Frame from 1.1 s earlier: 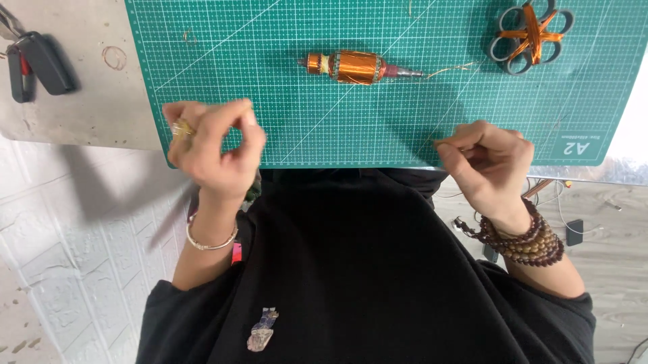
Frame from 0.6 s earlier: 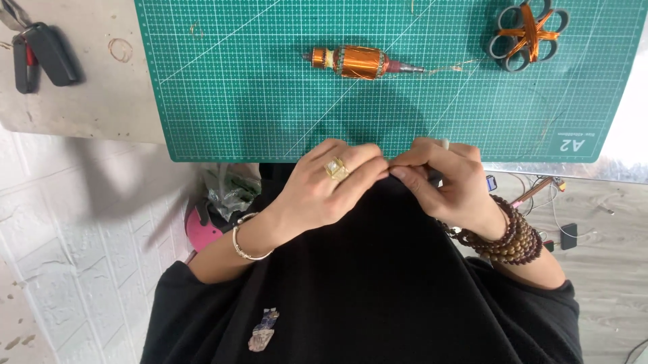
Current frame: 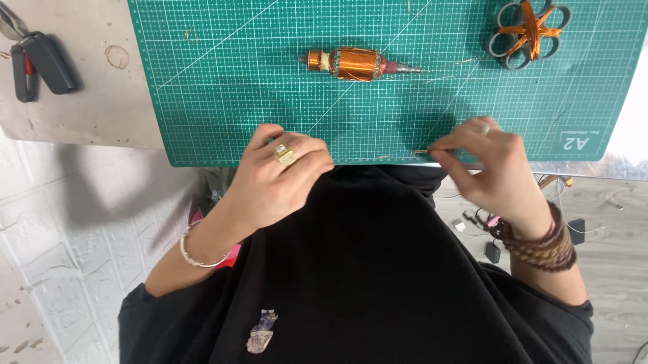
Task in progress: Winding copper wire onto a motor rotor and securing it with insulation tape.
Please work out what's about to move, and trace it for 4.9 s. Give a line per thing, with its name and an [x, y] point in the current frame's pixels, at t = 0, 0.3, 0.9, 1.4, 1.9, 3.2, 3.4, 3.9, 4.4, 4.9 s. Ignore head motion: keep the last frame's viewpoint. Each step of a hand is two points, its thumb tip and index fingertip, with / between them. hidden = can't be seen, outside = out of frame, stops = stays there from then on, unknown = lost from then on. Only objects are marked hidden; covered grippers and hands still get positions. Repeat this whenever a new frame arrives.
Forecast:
copper-wound motor rotor: [355, 65] [355, 65] [355, 65] [355, 65] [355, 51] [356, 51] [357, 54] stops
thin copper wire strand: [390, 157] [373, 167] [379, 161] [359, 133] hidden hidden hidden hidden hidden hidden
left hand: [330, 153]/[325, 166] [367, 162]/[355, 171] [360, 155]/[357, 158] [352, 135]/[353, 132] [340, 64]/[350, 28] [338, 64]/[351, 29] [339, 69]/[352, 38] [339, 71]/[355, 40] stops
right hand: [434, 152]/[432, 152] [385, 183]/[390, 153] [401, 160]/[395, 160] [397, 134]/[394, 124] [388, 60]/[396, 54] [403, 53]/[412, 51] [402, 54]/[412, 50] [405, 67]/[417, 50] [417, 51]/[423, 53] [413, 56]/[421, 58]

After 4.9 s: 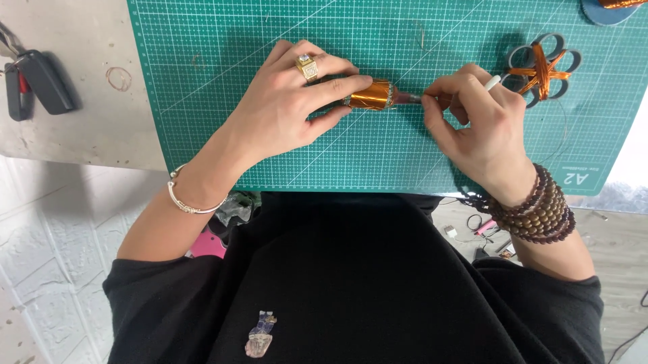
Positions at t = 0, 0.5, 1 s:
right hand: [427, 93]/[434, 97] [401, 98]/[405, 96] [419, 103]/[420, 108]

